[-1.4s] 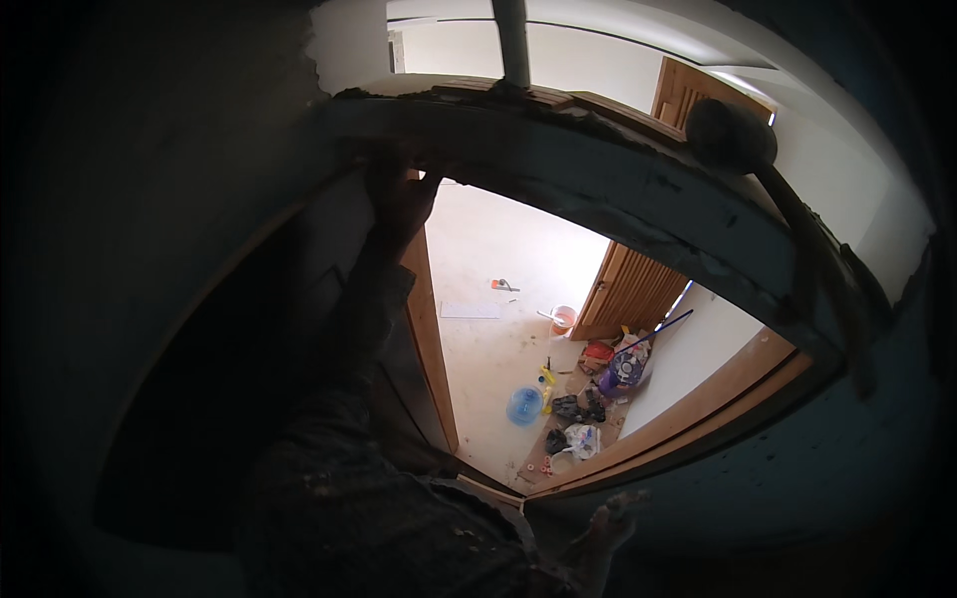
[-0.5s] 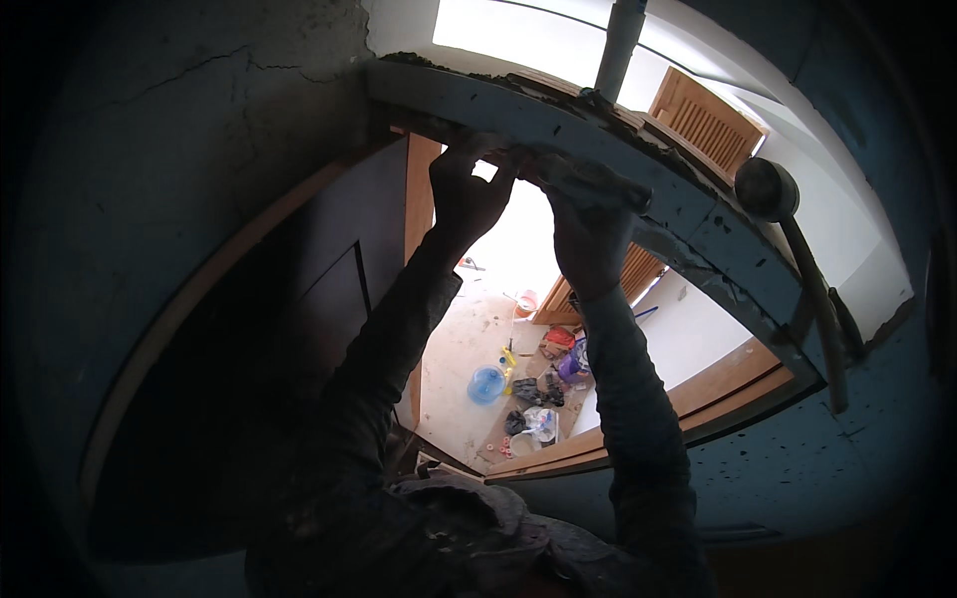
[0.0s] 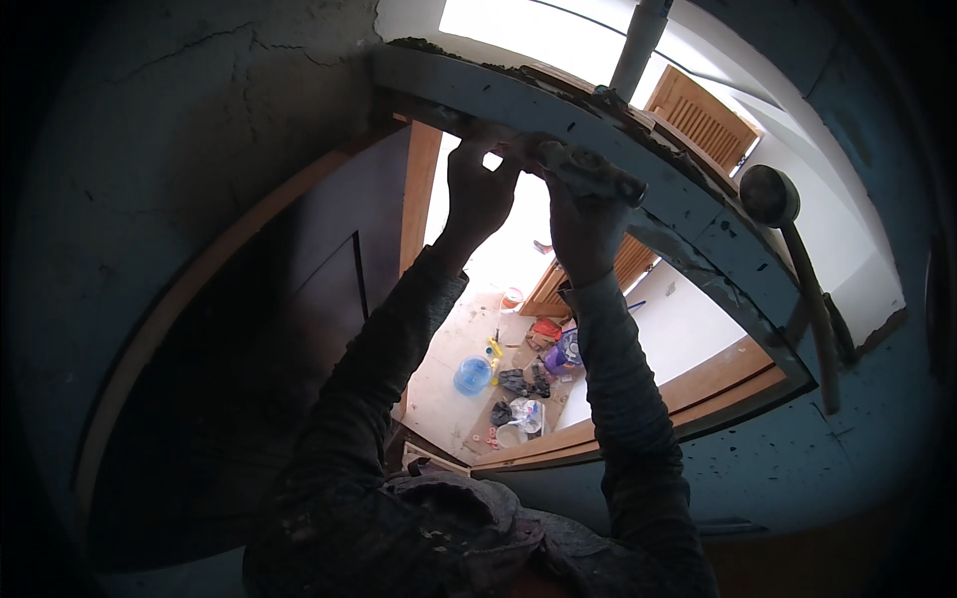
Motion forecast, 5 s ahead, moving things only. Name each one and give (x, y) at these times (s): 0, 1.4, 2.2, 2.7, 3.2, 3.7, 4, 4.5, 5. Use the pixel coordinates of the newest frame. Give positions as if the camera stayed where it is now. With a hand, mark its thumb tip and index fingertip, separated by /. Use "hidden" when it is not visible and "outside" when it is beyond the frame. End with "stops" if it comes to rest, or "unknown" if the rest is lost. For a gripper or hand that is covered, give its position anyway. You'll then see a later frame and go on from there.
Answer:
metal hammer with wooden handle: (589, 182) (597, 176) (578, 172) (577, 169) (579, 170) (581, 170) (584, 174) (579, 247) (536, 404)
left hand: (526, 149)/(524, 140) (459, 113)/(461, 106) (460, 107)/(461, 100) (454, 122)/(450, 118) (495, 140)/(495, 131) (500, 134)/(500, 125) (507, 137)/(507, 127) stops
right hand: (546, 168)/(561, 156) (553, 158)/(568, 150) (549, 151)/(556, 145) (539, 144)/(554, 137) (544, 144)/(558, 142) (548, 148)/(561, 147) (544, 151)/(563, 147) (543, 218)/(546, 225) (515, 382)/(522, 377)

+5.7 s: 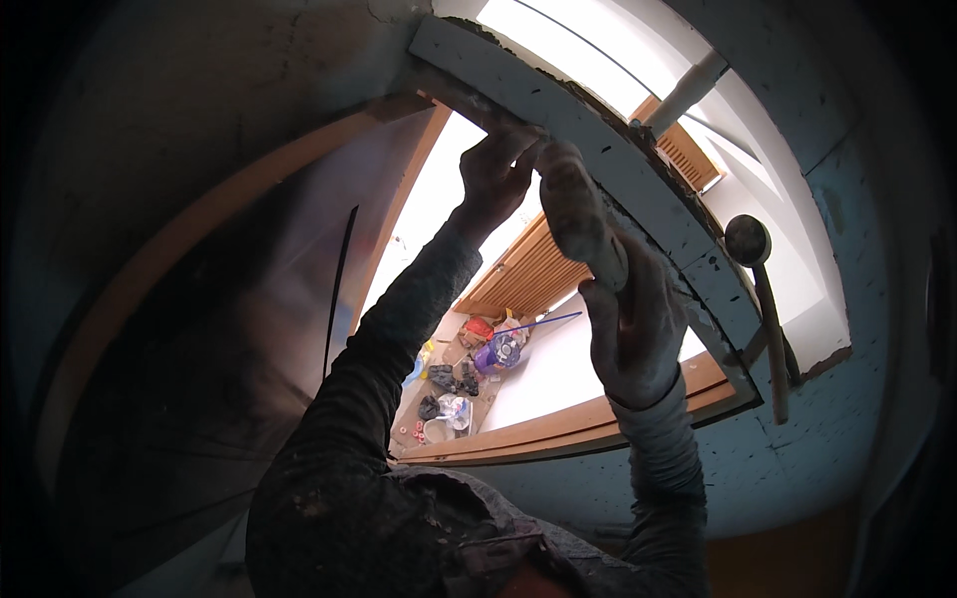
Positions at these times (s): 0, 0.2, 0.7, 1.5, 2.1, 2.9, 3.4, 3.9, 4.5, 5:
metal hammer with wooden handle: (598, 247) (604, 195) (616, 187) (639, 193) (633, 183) (606, 191) (638, 183) (614, 157) (614, 178) (620, 177)
right hand: (587, 286)/(613, 239) (592, 235)/(616, 195) (603, 228)/(626, 194) (607, 214)/(634, 197) (610, 215)/(641, 192) (595, 221)/(619, 206) (624, 215)/(646, 195) (601, 194)/(631, 175) (606, 206)/(628, 190) (603, 212)/(631, 193)

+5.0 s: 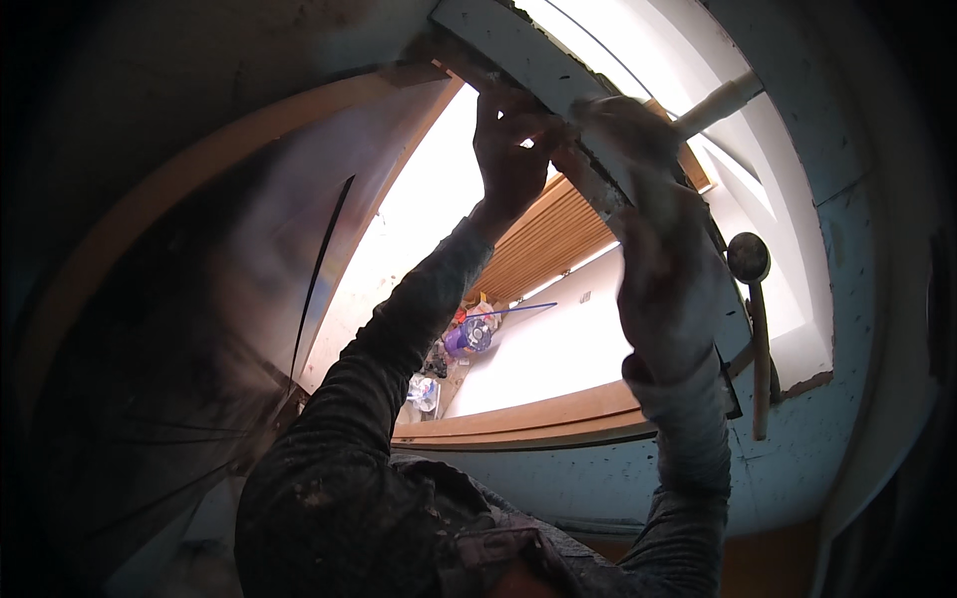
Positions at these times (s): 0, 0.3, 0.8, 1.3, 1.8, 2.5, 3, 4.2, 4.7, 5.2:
metal hammer with wooden handle: (649, 179) (662, 185) (649, 180) (626, 180) (681, 200) (808, 329) (824, 360) (761, 341) (760, 352) (760, 352)
putty knife: (775, 380) (775, 380) (775, 380) (775, 380) (775, 380) (775, 380) (775, 380) hidden hidden (770, 350)
left hand: (570, 132)/(562, 122) (564, 131)/(559, 124) (563, 136)/(558, 127) (565, 132)/(559, 124) (563, 135)/(558, 123) (563, 142)/(544, 107) (555, 175)/(530, 139) (608, 304)/(623, 284) (604, 281)/(616, 264) (557, 216)/(569, 202)
right hand: (627, 212)/(657, 197) (625, 211)/(652, 202) (630, 211)/(657, 194) (613, 211)/(637, 196) (666, 227)/(683, 213) (797, 339)/(785, 339) (807, 374)/(807, 368) (756, 337)/(762, 339) (762, 362)/(761, 363) (776, 357)/(777, 362)

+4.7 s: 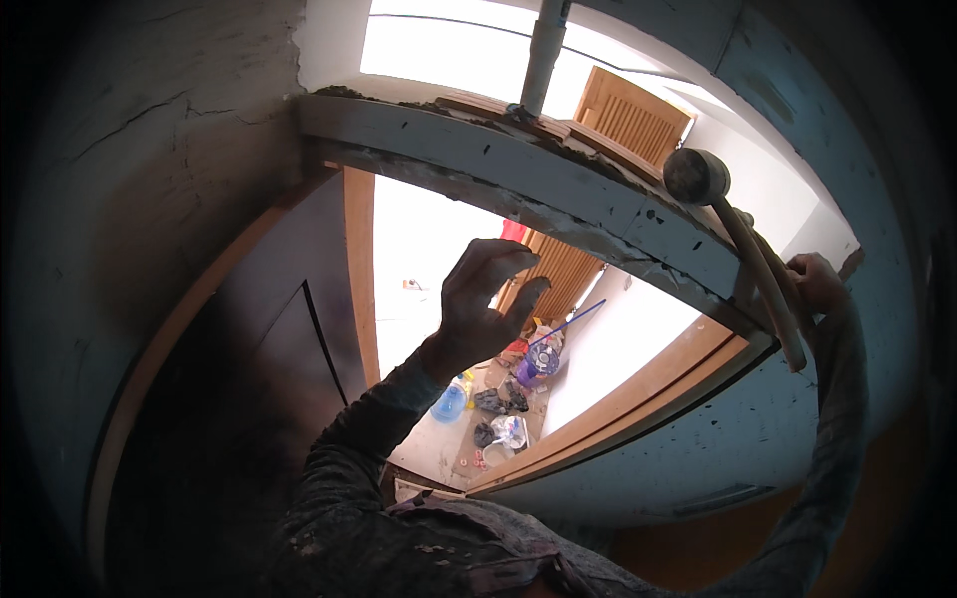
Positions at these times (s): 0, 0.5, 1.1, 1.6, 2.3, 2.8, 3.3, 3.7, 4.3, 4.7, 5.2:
putty knife: hidden (790, 257) (813, 248) (783, 217) (418, 62) (436, 95) (440, 42) (441, 81) (448, 104) (435, 84) (461, 98)
left hand: (537, 279)/(533, 260) (448, 248)/(440, 234) (346, 203)/(328, 183) (299, 183)/(275, 163) (350, 150)/(313, 119) (356, 155)/(327, 137) (354, 159)/(327, 155) (361, 162)/(333, 152) (367, 169)/(332, 138) (371, 168)/(333, 134) (374, 166)/(337, 132)
right hand: (786, 273)/(787, 275) (796, 261)/(801, 266) (832, 280)/(834, 272) (805, 316)/(815, 278) (472, 64)/(467, 60) (459, 110)/(453, 94) (492, 71)/(486, 65) (477, 96)/(459, 79) (481, 126)/(473, 124) (488, 97)/(470, 88) (496, 99)/(496, 104)

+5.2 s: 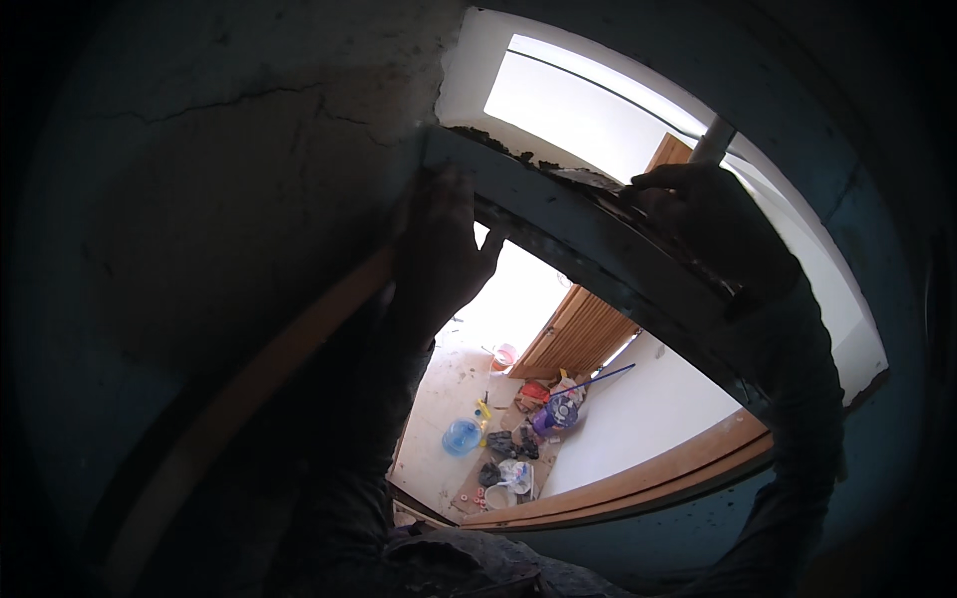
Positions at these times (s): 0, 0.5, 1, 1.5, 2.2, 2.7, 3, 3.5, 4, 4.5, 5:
putty knife: (601, 182) (539, 140) (581, 159) (580, 164) (542, 139) (503, 128) (530, 131) (483, 112) (493, 137) (504, 144) (492, 121)
left hand: (497, 224)/(463, 178) (498, 228)/(471, 181) (514, 228)/(484, 179) (509, 228)/(479, 177) (503, 218)/(469, 168) (493, 218)/(462, 168) (501, 219)/(470, 169) stops
right hand: (645, 201)/(639, 202) (586, 147)/(578, 143) (664, 176)/(637, 151) (647, 187)/(621, 167) (611, 172)/(587, 146) (546, 114)/(550, 121) (583, 115)/(589, 116) (526, 106)/(533, 110) (532, 150)/(519, 149) (539, 154)/(529, 155) (532, 116)/(532, 117)

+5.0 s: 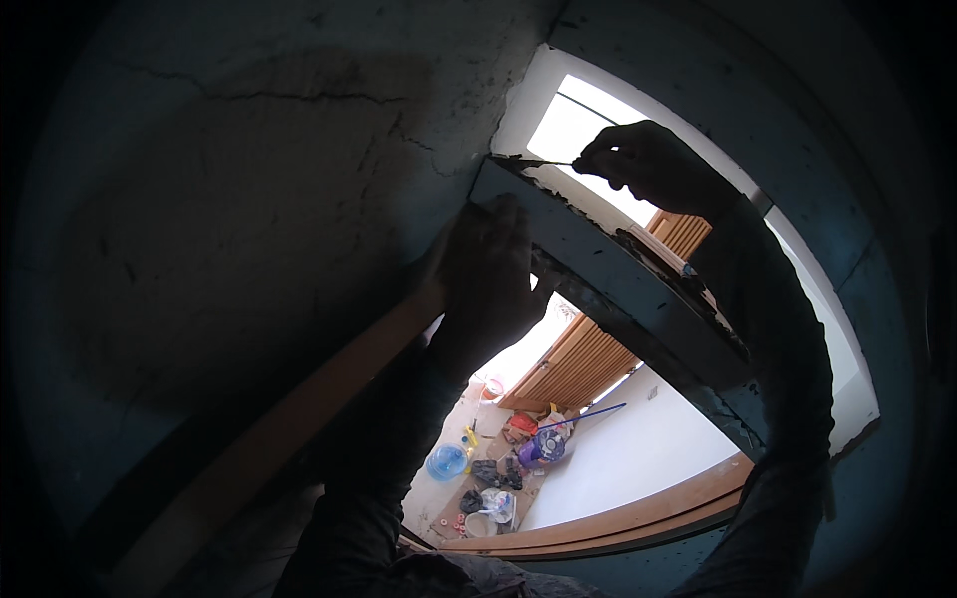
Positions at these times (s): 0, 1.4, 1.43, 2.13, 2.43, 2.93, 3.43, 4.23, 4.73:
putty knife: (547, 163) (544, 158) (543, 156) (557, 173) (593, 193) (633, 217) (708, 241) (754, 359) (783, 393)
left hand: (547, 267)/(524, 213) (540, 265)/(517, 207) (541, 266)/(518, 208) (514, 253)/(493, 197) (515, 254)/(494, 198) (512, 249)/(490, 198) (512, 252)/(486, 200) (477, 282)/(435, 245) (462, 284)/(420, 240)
right hand: (589, 164)/(585, 164) (585, 150)/(584, 154) (582, 148)/(581, 153) (605, 161)/(621, 166) (658, 178)/(664, 183) (688, 197)/(700, 210) (755, 240)/(749, 239) (768, 420)/(757, 390) (746, 448)/(758, 414)

